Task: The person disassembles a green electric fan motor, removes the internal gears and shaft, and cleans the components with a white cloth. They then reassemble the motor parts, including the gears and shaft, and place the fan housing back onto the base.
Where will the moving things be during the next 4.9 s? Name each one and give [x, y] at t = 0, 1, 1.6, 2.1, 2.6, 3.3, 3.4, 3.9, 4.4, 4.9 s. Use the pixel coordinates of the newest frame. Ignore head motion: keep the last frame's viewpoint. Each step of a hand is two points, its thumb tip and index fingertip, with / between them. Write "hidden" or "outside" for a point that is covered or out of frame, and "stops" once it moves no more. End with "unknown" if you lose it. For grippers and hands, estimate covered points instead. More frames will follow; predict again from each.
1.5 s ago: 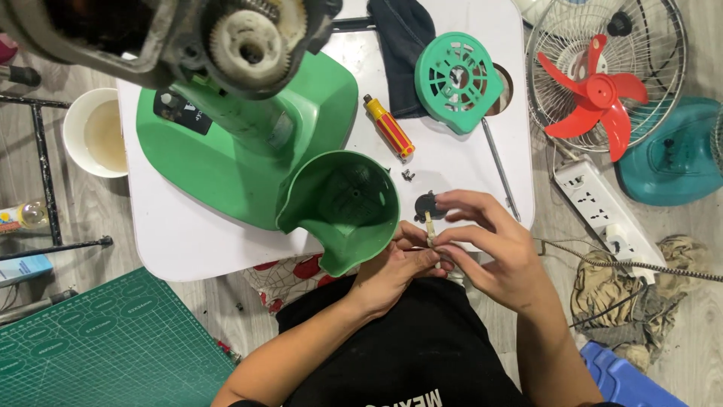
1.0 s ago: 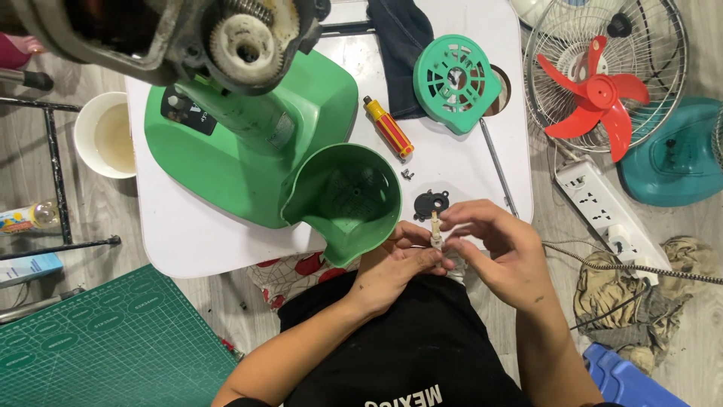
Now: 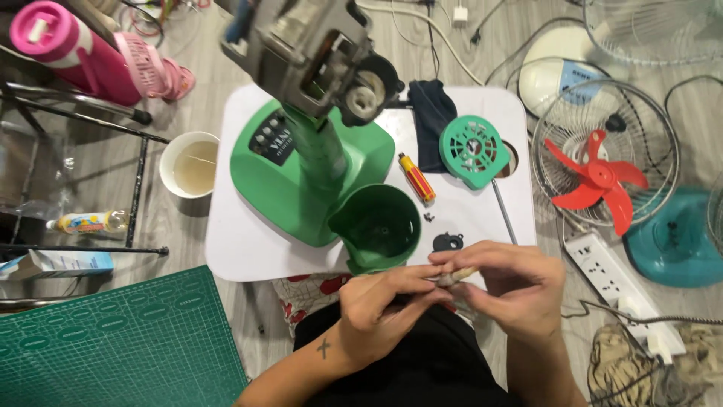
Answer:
green plastic motor housing: [376, 226] [376, 226] [376, 226] [376, 226] [376, 226] [376, 226] [376, 226] [376, 226] [407, 238] [406, 228]
white plastic gear shaft: [455, 276] [397, 88] [398, 89] [394, 89] [391, 94] [395, 84] [400, 83] [437, 73] stops
left hand: [440, 292]/[429, 283] [324, 342]/[341, 303] [350, 123]/[266, 61] [346, 117]/[264, 63] [347, 119]/[265, 66] [351, 123]/[266, 72] [349, 121]/[265, 72] [354, 261]/[318, 187] [396, 275]/[368, 212] [400, 269]/[407, 227]
right hand: [459, 290]/[460, 267] [390, 118]/[404, 70] [390, 112]/[398, 66] [387, 114]/[375, 58] [390, 95]/[383, 65] [379, 100]/[390, 79] [381, 102]/[395, 75] [440, 159]/[431, 153] [445, 159]/[430, 149] [501, 268]/[472, 250]

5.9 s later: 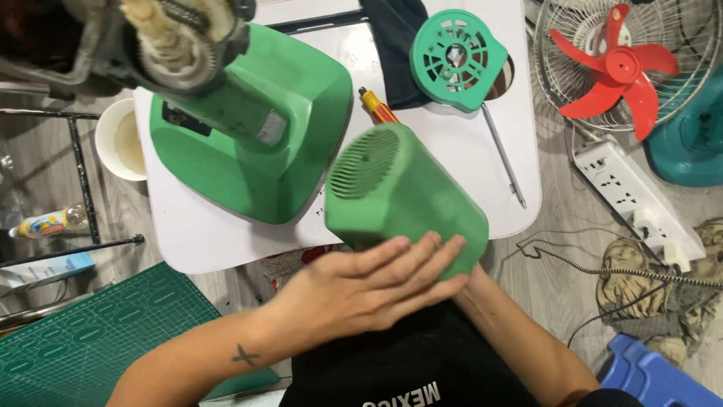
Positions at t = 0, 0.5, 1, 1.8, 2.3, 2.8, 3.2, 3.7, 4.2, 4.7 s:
green plastic motor housing: [404, 201] [421, 52] [352, 28] [351, 73] stops
white plastic gear shaft: [155, 28] [155, 28] [155, 28] [155, 28] [332, 168] [410, 229] [411, 232] [419, 237] [415, 227] [413, 225]
left hand: [405, 281]/[467, 264] [419, 134]/[357, 47] [392, 69]/[282, 5] [170, 25]/outside [262, 362]/[256, 348] [415, 237]/[407, 221] [416, 239]/[413, 230] [412, 234]/[411, 228] stops
right hand: [451, 208]/[432, 193] [485, 214]/[492, 193] [489, 213]/[497, 204] [480, 206]/[475, 209] [472, 229]/[480, 217] [451, 230]/[463, 228] [418, 239]/[421, 240] [439, 232]/[441, 225] [434, 230]/[436, 238] [416, 232]/[418, 201]

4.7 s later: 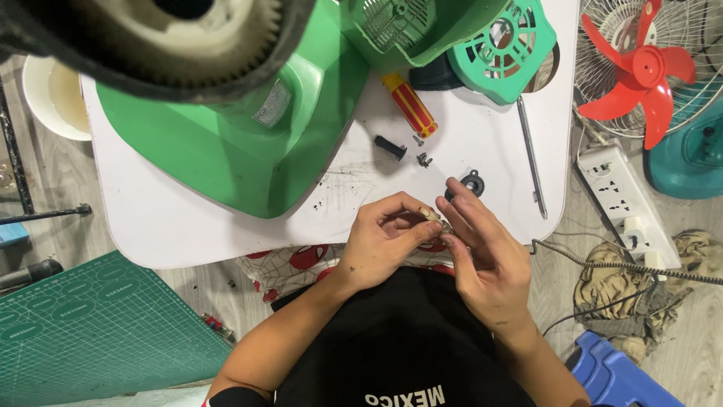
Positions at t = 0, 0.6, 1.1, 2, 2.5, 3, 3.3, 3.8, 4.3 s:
white plastic gear shaft: [436, 218] [433, 218] [412, 211] [411, 209] [419, 214] [423, 212] [421, 214] [432, 222] [436, 222]
small black gearbox cover: [469, 185] [469, 185] [471, 191] [464, 201] [449, 212] [445, 218] stops
left hand: [438, 227]/[434, 218] [438, 233]/[433, 224] [407, 207]/[410, 198] [405, 207]/[413, 183] [415, 215]/[412, 201] [419, 215]/[409, 203] [423, 219]/[414, 206] [427, 222]/[422, 208] [432, 229]/[429, 215]
right hand: [445, 233]/[456, 199] [446, 233]/[452, 196] [457, 191]/[485, 156] [469, 201]/[472, 179] [452, 220]/[450, 193] [451, 231]/[456, 201] [433, 239]/[455, 210] [431, 233]/[444, 216] [438, 230]/[446, 213]

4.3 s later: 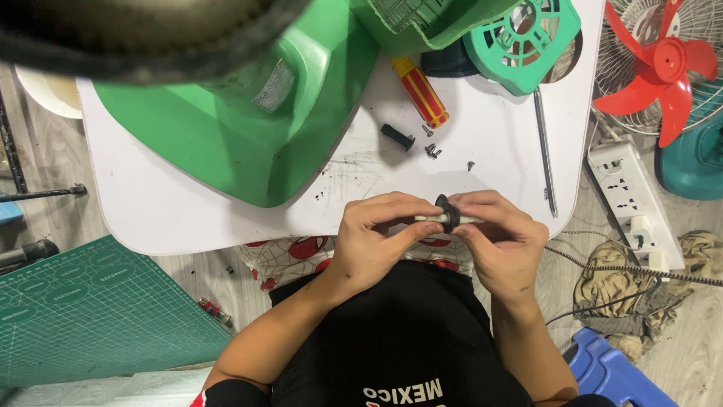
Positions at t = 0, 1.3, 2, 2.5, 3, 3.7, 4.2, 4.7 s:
small black gearbox cover: [447, 214] [478, 226] hidden hidden hidden hidden hidden hidden
left hand: [440, 227]/[438, 213] [496, 257]/[495, 199] unknown
right hand: [444, 227]/[454, 210] [480, 218]/[500, 219] unknown

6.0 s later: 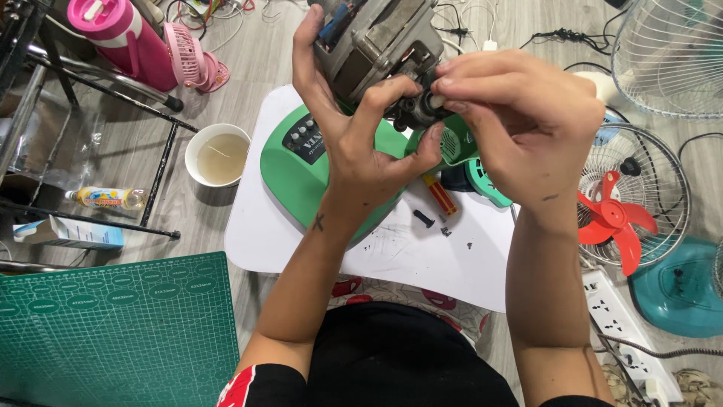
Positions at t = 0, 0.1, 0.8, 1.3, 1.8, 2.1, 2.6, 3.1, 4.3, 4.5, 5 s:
white plastic gear shaft: [437, 101] [438, 101] [441, 99] [446, 99] [449, 95] [449, 95] [450, 95] [450, 94] [467, 250] [449, 266] [440, 257]
small black gearbox cover: [425, 109] [425, 109] [430, 107] [437, 103] [438, 101] [438, 101] [435, 104] [430, 104] [463, 249] [444, 263] [437, 259]
left hand: [443, 124]/[420, 90] [441, 124]/[420, 88] [443, 122]/[421, 88] [444, 124]/[427, 88] [441, 127]/[425, 90] [442, 126]/[425, 91] [377, 175]/[422, 159] [371, 139]/[435, 124] [460, 259]/[461, 242] [441, 265]/[445, 258] [434, 263]/[429, 259]
right hand: [454, 103]/[451, 94] [455, 105]/[448, 99] [453, 113]/[443, 99] [462, 106]/[455, 99] [488, 96]/[469, 64] [443, 124]/[444, 63] [441, 114]/[448, 96] [454, 111]/[446, 90] [472, 251]/[478, 248] [451, 269]/[454, 265] [494, 256]/[489, 252]

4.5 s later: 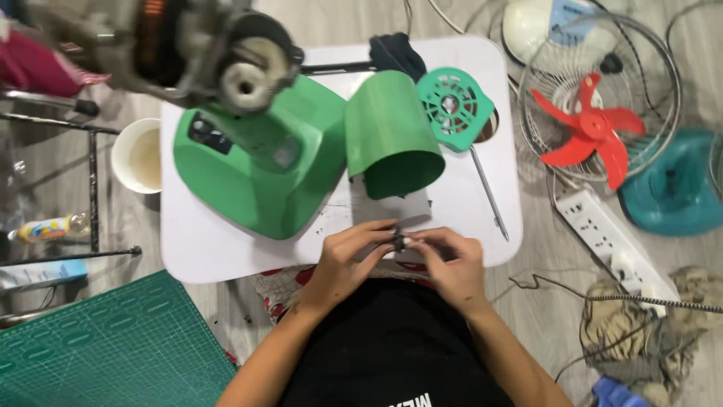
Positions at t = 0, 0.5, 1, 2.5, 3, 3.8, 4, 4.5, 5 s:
white plastic gear shaft: [404, 242] [396, 232] [380, 221] [406, 259] [407, 258] [399, 254] [394, 253] [375, 251] [384, 272]
small black gearbox cover: [399, 240] [392, 235] [379, 226] [407, 239] hidden hidden hidden [359, 247] [364, 265]
left hand: [394, 245]/[396, 236] [389, 240]/[384, 236] [380, 228]/[375, 208] [405, 268]/[405, 228] [401, 256]/[398, 232] [391, 244]/[391, 217] [394, 248]/[394, 219] [384, 279]/[375, 262] [372, 299]/[359, 284]
right hand: [409, 242]/[412, 237] [455, 216]/[448, 214] [501, 220]/[495, 209] [414, 278]/[423, 270] [417, 273]/[425, 268] [412, 266]/[415, 266] [412, 273]/[416, 274] [431, 284]/[446, 276] [412, 279]/[423, 276]

